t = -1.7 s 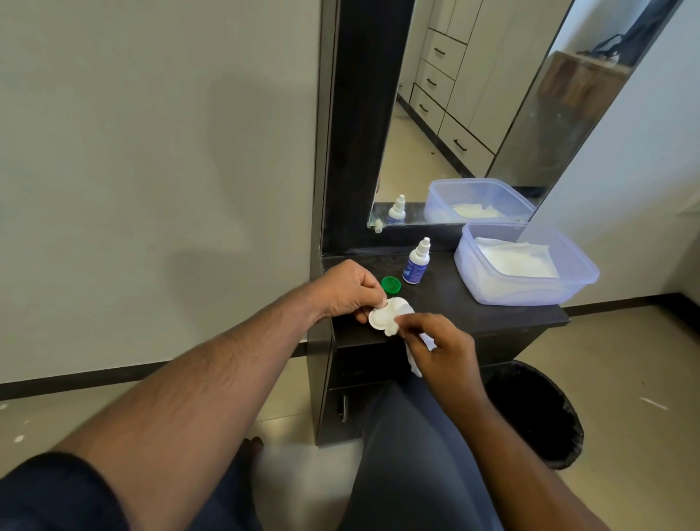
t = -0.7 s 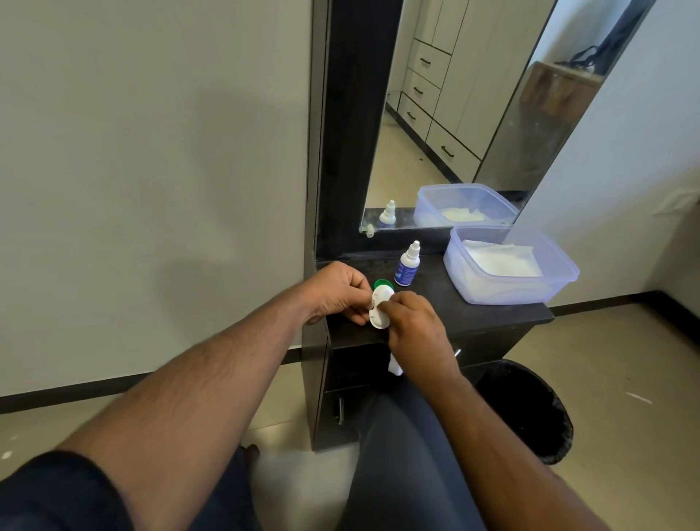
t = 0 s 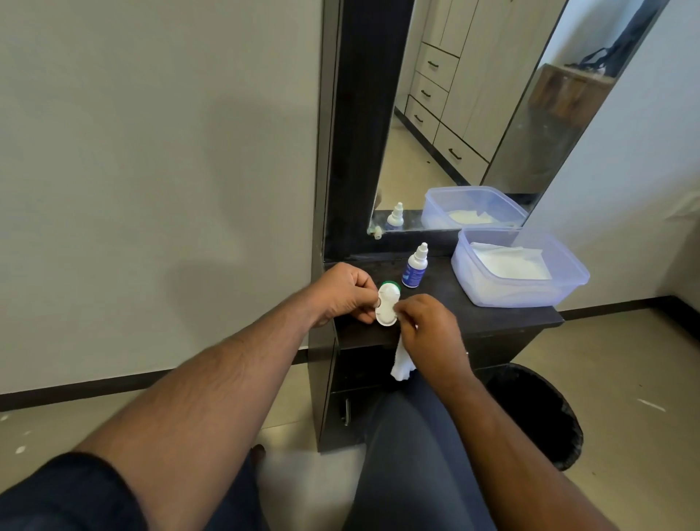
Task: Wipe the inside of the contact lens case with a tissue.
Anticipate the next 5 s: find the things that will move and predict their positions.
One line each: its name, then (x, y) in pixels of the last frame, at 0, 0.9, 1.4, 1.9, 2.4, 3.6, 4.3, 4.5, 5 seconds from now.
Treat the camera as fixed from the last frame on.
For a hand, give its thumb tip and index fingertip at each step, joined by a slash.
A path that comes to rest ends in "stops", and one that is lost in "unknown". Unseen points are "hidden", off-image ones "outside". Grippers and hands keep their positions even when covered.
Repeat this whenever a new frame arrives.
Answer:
crumpled white tissue: (402, 359) (402, 357) (387, 306) (399, 364) (390, 367) (392, 353) (397, 362) (390, 349) (391, 356)
right hand: (403, 315)/(395, 308) (393, 330)/(384, 311) (383, 335)/(379, 323) (386, 325)/(386, 313) (376, 330)/(377, 318) (393, 317)/(391, 309) (397, 317)/(397, 319) (400, 318)/(399, 310) (396, 319)/(394, 317)

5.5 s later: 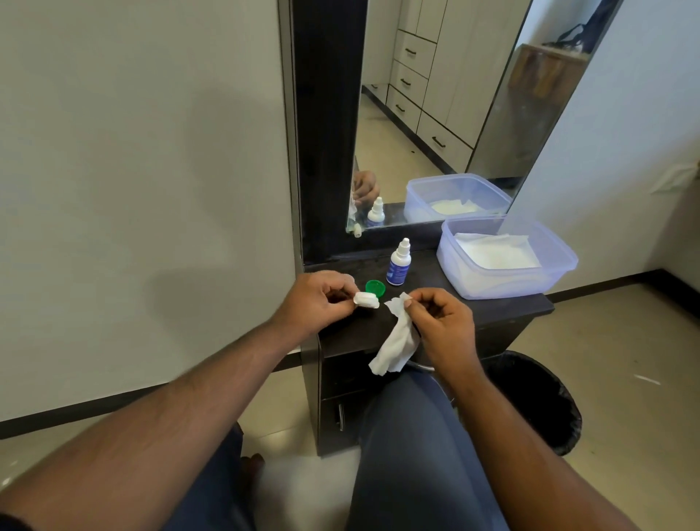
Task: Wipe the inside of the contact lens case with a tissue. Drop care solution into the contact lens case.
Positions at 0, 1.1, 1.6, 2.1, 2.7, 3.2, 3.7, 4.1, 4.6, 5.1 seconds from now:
white contact lens case: (366, 300) (373, 315) (370, 315) stops
crumpled white tissue: (398, 338) (396, 342) (437, 340) (552, 380) (534, 411) (507, 419) (507, 419) (507, 419) hidden hidden
left hand: (354, 304)/(362, 296) (374, 321)/(389, 283) (436, 317)/(428, 305) (553, 321)/(550, 322) (546, 308)/(552, 312) (546, 316)/(556, 317) (541, 331)/(547, 334) (450, 308)/(457, 308) (380, 245)/(396, 221) (405, 247)/(410, 231)
right hand: (410, 303)/(407, 298) (409, 304)/(408, 298) (458, 316)/(457, 310) (568, 352)/(572, 348) (548, 396)/(548, 390) (547, 403)/(546, 398) (550, 334)/(552, 328) (475, 317)/(477, 311) (388, 271)/(395, 250) (390, 271)/(389, 256)

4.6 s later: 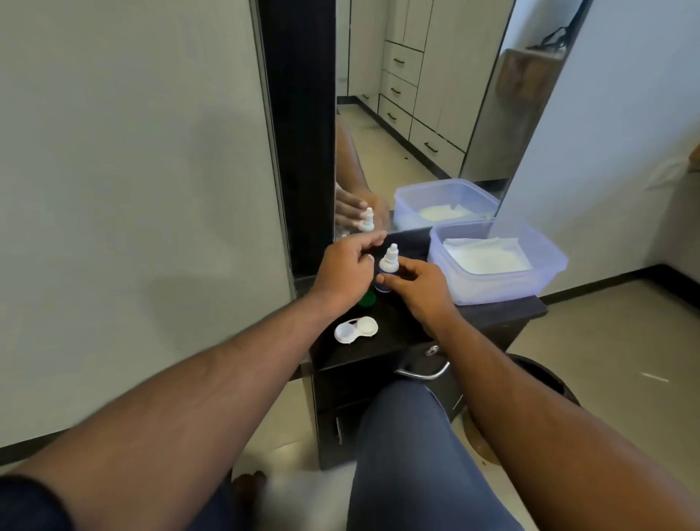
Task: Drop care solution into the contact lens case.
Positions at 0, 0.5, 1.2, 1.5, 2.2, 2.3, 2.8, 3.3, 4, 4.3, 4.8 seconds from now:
solution bottle with blue label: (388, 268) (387, 269) (388, 269) (388, 268) (389, 269) (390, 269) (402, 260) (411, 277) (378, 279) (371, 289) (370, 292)
small white bottle cap: (393, 252) (390, 253) (390, 253) (391, 252) (357, 268) (356, 271) (351, 277) stops
left hand: (366, 256)/(381, 231) (391, 257)/(396, 241) (394, 257)/(394, 228) (392, 250)/(381, 224) (363, 275)/(363, 263) (362, 279)/(363, 267) (357, 318)/(343, 305) (363, 342)/(343, 315) stops
right hand: (376, 281)/(383, 260) (378, 281)/(377, 266) (381, 279)/(380, 263) (379, 280)/(380, 262) (382, 275)/(388, 257) (381, 274)/(389, 256) (393, 264)/(396, 248) (395, 287)/(404, 264) (368, 281)/(365, 269) (357, 293)/(358, 286) (356, 297)/(359, 290)

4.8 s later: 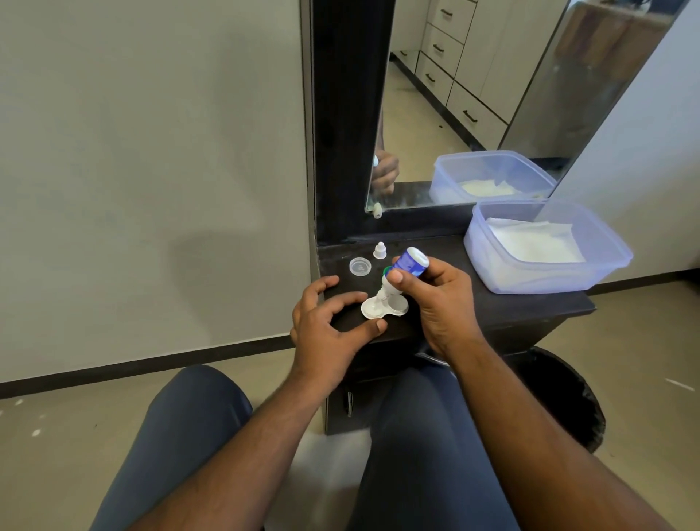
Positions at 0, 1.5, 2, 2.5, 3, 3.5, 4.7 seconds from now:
solution bottle with blue label: (404, 270) (406, 272) (406, 273) (432, 256) (406, 272) (406, 271) (434, 263)
right hand: (389, 275)/(391, 267) (394, 278)/(392, 271) (394, 278)/(392, 271) (430, 251)/(422, 251) (390, 279)/(389, 271) (391, 279)/(391, 271) (416, 262)/(427, 258)

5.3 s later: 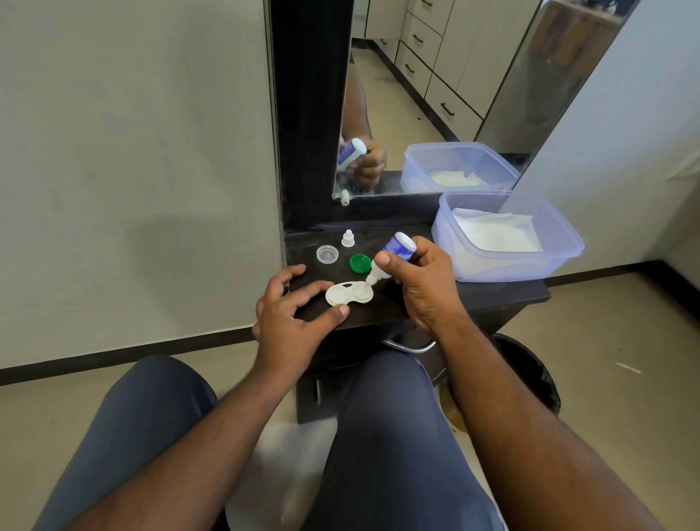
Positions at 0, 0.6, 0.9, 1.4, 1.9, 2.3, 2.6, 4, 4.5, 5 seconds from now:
solution bottle with blue label: (393, 255) (405, 245) (409, 243) (393, 253) (391, 254) (393, 250) (400, 246) (395, 246) (399, 236) (393, 244)
left hand: (348, 307)/(337, 280) (348, 307)/(338, 281) (350, 307)/(338, 278) (349, 307)/(338, 281) (348, 307)/(337, 278) (349, 307)/(338, 278) (349, 307)/(338, 283) (348, 307)/(337, 279) (331, 256)/(325, 248) (360, 239)/(348, 234)
right hand: (373, 257)/(387, 252) (395, 235)/(398, 241) (407, 235)/(401, 239) (378, 252)/(380, 247) (380, 252)/(380, 251) (382, 247)/(383, 249) (393, 243)/(392, 241) (387, 246)/(387, 241) (408, 232)/(424, 244) (380, 259)/(395, 228)

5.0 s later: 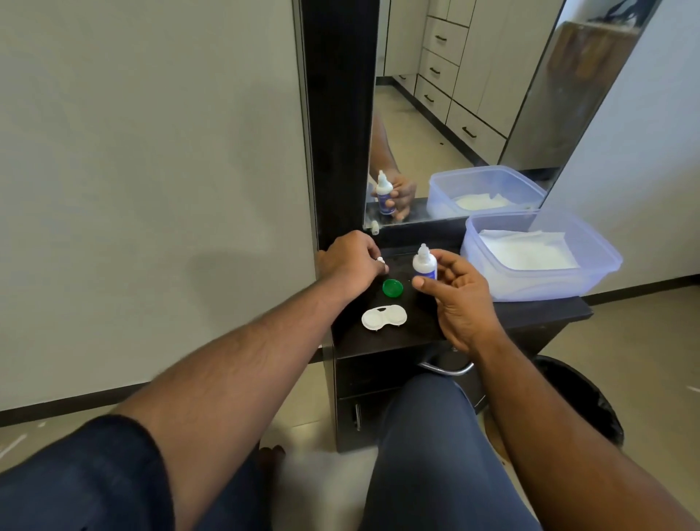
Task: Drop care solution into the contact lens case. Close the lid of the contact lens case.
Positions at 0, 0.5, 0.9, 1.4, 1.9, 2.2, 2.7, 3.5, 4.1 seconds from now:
solution bottle with blue label: (424, 268) (419, 268) (419, 270) (421, 268) (421, 269) (419, 271) (425, 264) (424, 250) (415, 256)
small white bottle cap: (381, 262) (406, 224) (418, 244) (423, 242) (422, 242) (417, 243) (426, 236) (434, 227) (420, 238)
left hand: (392, 265)/(381, 261) (408, 223)/(408, 213) (422, 243)/(422, 226) (429, 250)/(421, 223) (428, 247)/(415, 216) (430, 246)/(417, 238) (430, 239)/(430, 228) (416, 234)/(421, 211) (368, 289)/(377, 268)

